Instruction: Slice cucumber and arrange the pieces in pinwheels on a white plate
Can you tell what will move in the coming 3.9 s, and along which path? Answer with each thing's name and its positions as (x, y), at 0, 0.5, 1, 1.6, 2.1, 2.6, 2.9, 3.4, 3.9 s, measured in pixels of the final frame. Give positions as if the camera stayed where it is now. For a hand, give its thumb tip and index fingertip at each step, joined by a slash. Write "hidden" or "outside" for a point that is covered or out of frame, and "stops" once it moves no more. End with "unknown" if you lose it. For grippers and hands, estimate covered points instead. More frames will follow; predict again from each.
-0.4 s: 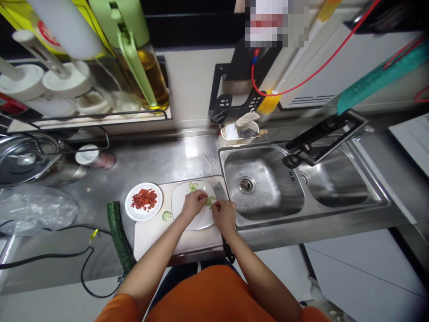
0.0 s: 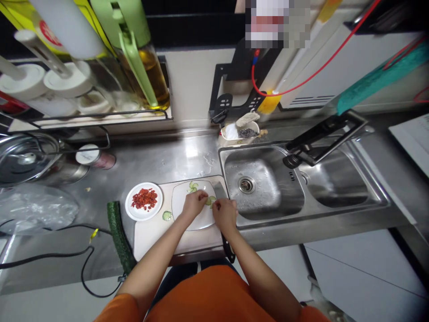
left hand: (206, 198)/(207, 197) (206, 198)/(208, 196) (206, 197)/(209, 195) (206, 197)/(208, 197) (204, 198)/(207, 197) (205, 201)/(208, 200) (206, 200)/(208, 199) (161, 221)/(160, 215) (164, 219)/(165, 213)
right hand: (217, 204)/(215, 206) (216, 203)/(215, 204) (214, 204)/(213, 199) (215, 204)/(214, 201) (214, 207)/(212, 205) (214, 209)/(213, 209) (214, 208)/(213, 210) (204, 229)/(202, 231) (197, 234)/(198, 235)

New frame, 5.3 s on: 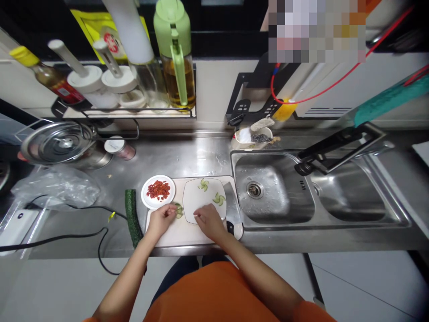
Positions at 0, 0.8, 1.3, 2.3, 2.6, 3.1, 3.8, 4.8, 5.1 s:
thin cucumber slice: (180, 211) (202, 211) (206, 215) stops
thin cucumber slice: hidden (177, 208) (177, 208) (177, 208) (177, 208) (177, 208) (177, 208) (177, 208) (185, 213)
left hand: (175, 211)/(177, 209) (201, 204)/(199, 207) (203, 212)/(205, 212) (203, 215)/(205, 216) (202, 215)/(205, 216) (202, 215)/(205, 216) (172, 212)/(172, 208) (175, 210)/(173, 211) (184, 212)/(182, 210)
right hand: (197, 215)/(194, 216) (204, 210)/(203, 212) (212, 219)/(210, 216) (210, 232)/(205, 222) (210, 232)/(205, 224) (210, 230)/(205, 224) (213, 230)/(209, 226) (210, 230)/(206, 228) (203, 215)/(199, 211)

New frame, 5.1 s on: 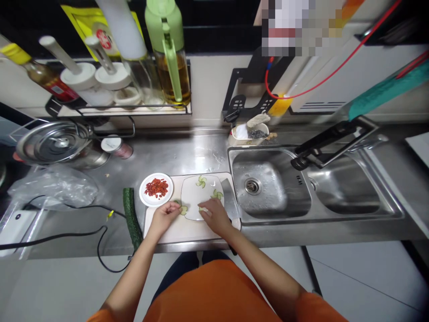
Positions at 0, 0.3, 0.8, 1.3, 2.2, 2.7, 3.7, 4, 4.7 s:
thin cucumber slice: (183, 209) (195, 205) (199, 204) (202, 211) stops
left hand: (182, 208)/(180, 207) (194, 200)/(193, 203) (200, 204)/(197, 200) (200, 214)/(202, 214) (200, 215)/(203, 217) (200, 215)/(203, 218) (199, 216)/(202, 217) (199, 217)/(202, 218) (182, 213)/(184, 211)
right hand: (201, 210)/(197, 207) (198, 203)/(197, 205) (203, 202)/(200, 203) (207, 206)/(206, 208) (205, 206)/(205, 208) (205, 207)/(205, 208) (206, 207)/(202, 208) (207, 207)/(203, 208) (214, 211)/(210, 211)

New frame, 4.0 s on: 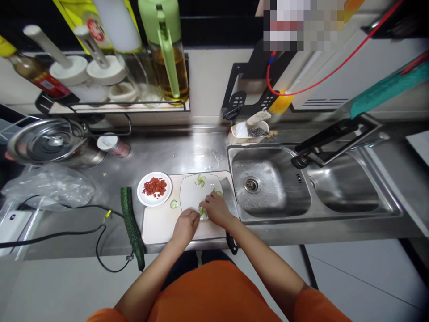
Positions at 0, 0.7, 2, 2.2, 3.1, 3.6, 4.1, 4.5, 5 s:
thin cucumber slice: (174, 204) (174, 204) (179, 209) (180, 207) (186, 199) (186, 194) stops
left hand: (198, 216)/(202, 217) (181, 212)/(183, 211) (179, 209)/(175, 209) (181, 205)/(177, 207) (185, 199)/(183, 198) (181, 196)/(183, 196) (181, 196)/(183, 196) (180, 196)/(184, 196) (178, 197)/(179, 195)
right hand: (206, 207)/(202, 207) (214, 210)/(210, 210) (186, 207)/(184, 204) (183, 204)/(182, 206) (191, 198)/(190, 199) (191, 190)/(190, 192) (192, 193)/(190, 195) (194, 199)/(191, 198) (194, 199)/(190, 196)

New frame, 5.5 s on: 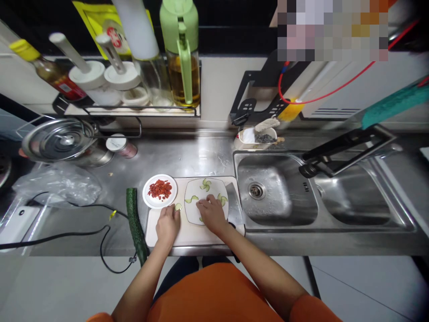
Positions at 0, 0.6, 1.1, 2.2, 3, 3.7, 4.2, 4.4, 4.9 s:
thin cucumber slice: (178, 207) (178, 207) (178, 207) (178, 207) (182, 212) (191, 208) (192, 199) stops
left hand: (176, 211)/(175, 205) (177, 210)/(176, 205) (188, 204)/(191, 201) (176, 213)/(172, 207) (182, 212)/(179, 212) (191, 206)/(189, 208) (191, 199)/(191, 198) (189, 197)/(191, 196) (188, 196)/(191, 196)
right hand: (202, 208)/(198, 206) (199, 203)/(194, 199) (197, 205)/(193, 201) (204, 208)/(199, 204) (194, 211)/(189, 207) (196, 210)/(193, 212) (197, 203)/(194, 205) stops

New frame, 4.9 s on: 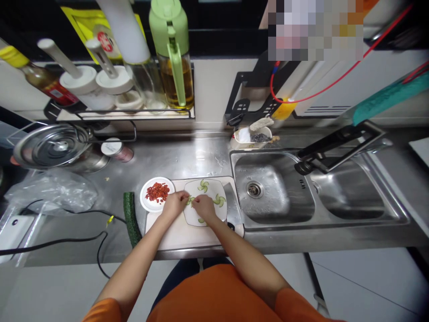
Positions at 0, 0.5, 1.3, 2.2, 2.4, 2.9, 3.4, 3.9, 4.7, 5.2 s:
small red goji berry: hidden hidden hidden hidden hidden hidden hidden (158, 200) (191, 202) (192, 201)
left hand: (186, 198)/(189, 198) (187, 197)/(189, 198) (187, 197)/(189, 200) (187, 197)/(189, 199) (187, 197)/(189, 200) (166, 202)/(167, 201) (159, 197)/(159, 197) (157, 201)/(158, 203) (189, 201)/(188, 206) (189, 202)/(189, 206)
right hand: (195, 201)/(194, 205) (195, 201)/(195, 203) (196, 205)/(194, 208) (197, 204)/(194, 205) (197, 204)/(194, 205) (201, 209)/(198, 209) (200, 215)/(198, 215) (198, 214)/(197, 216) (197, 201)/(196, 203) (195, 202)/(192, 203)

